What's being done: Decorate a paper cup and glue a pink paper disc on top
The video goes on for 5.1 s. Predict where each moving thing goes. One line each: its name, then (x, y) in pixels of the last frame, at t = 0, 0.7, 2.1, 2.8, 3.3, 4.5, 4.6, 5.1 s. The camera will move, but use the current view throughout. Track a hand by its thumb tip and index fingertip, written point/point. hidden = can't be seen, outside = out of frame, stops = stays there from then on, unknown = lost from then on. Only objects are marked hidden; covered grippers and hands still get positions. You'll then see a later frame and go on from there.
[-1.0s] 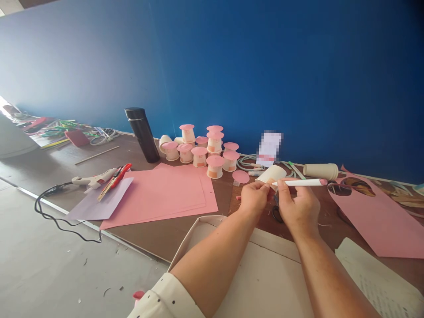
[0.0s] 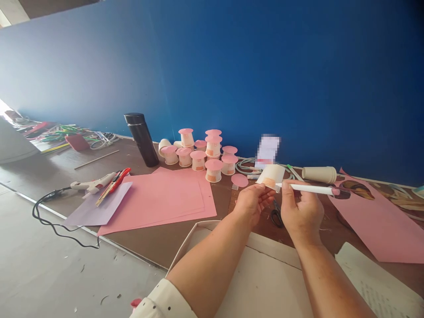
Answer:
white marker with pink end: (307, 188) (312, 191) (309, 204) (305, 195) (313, 195) (295, 199) (294, 199) (321, 194)
left hand: (264, 185)/(268, 185) (262, 179)/(267, 180) (293, 191)/(286, 190) (275, 180)/(269, 187) (280, 184)/(276, 189) (255, 169)/(271, 188) (254, 169)/(269, 187) (261, 171)/(267, 179)
right hand: (286, 183)/(283, 184) (300, 179)/(301, 177) (283, 185)/(286, 188) (290, 180)/(289, 180) (299, 180)/(298, 179) (268, 190)/(272, 196) (267, 191)/(269, 195) (312, 177)/(302, 174)

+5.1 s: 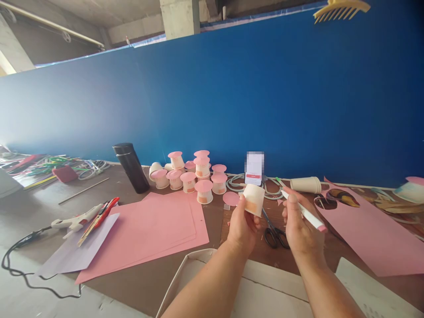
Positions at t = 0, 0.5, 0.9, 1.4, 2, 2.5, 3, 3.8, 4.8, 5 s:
white paper cup with orange patch: (253, 200) (259, 203) (262, 202) (264, 202) stops
white marker with pink end: (303, 210) (303, 215) (304, 213) (308, 214) stops
left hand: (245, 192)/(253, 198) (261, 200)/(261, 216) (265, 201)/(265, 213) (269, 205)/(270, 213) (272, 206)/(273, 215) stops
right hand: (291, 194)/(284, 190) (280, 199)/(282, 200) (281, 200)/(283, 201) (283, 200)/(286, 202) stops

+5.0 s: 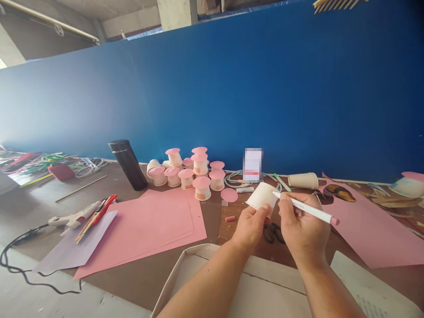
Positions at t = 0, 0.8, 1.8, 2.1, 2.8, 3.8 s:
left hand: (271, 202)/(270, 214) (270, 202)/(269, 213) (269, 200)/(268, 213) (269, 200)/(268, 212) (268, 200)/(268, 205) (270, 202)/(270, 207)

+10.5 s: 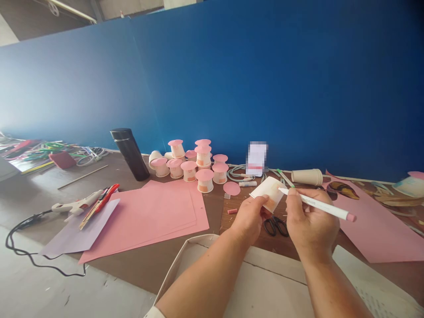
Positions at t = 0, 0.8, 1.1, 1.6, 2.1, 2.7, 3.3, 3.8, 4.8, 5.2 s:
white marker with pink end: (316, 204) (311, 203) (311, 203) (326, 206) (318, 204) (317, 203) stops

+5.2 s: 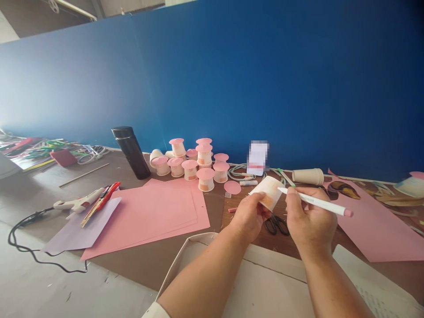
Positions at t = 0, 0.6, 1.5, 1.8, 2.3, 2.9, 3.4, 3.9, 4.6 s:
white paper cup with orange patch: (268, 192) (271, 194) (264, 192) (259, 190) (259, 190) (262, 192) stops
white marker with pink end: (315, 201) (306, 198) (315, 197) (304, 209) (311, 208) (308, 206) stops
left hand: (266, 192)/(267, 192) (261, 193)/(267, 191) (275, 193)/(271, 190) (274, 191)/(270, 192) (268, 190)/(263, 187) stops
right hand: (291, 188)/(293, 193) (295, 179)/(285, 181) (305, 183)/(301, 177) (289, 191)/(281, 186) (285, 190)/(286, 190) stops

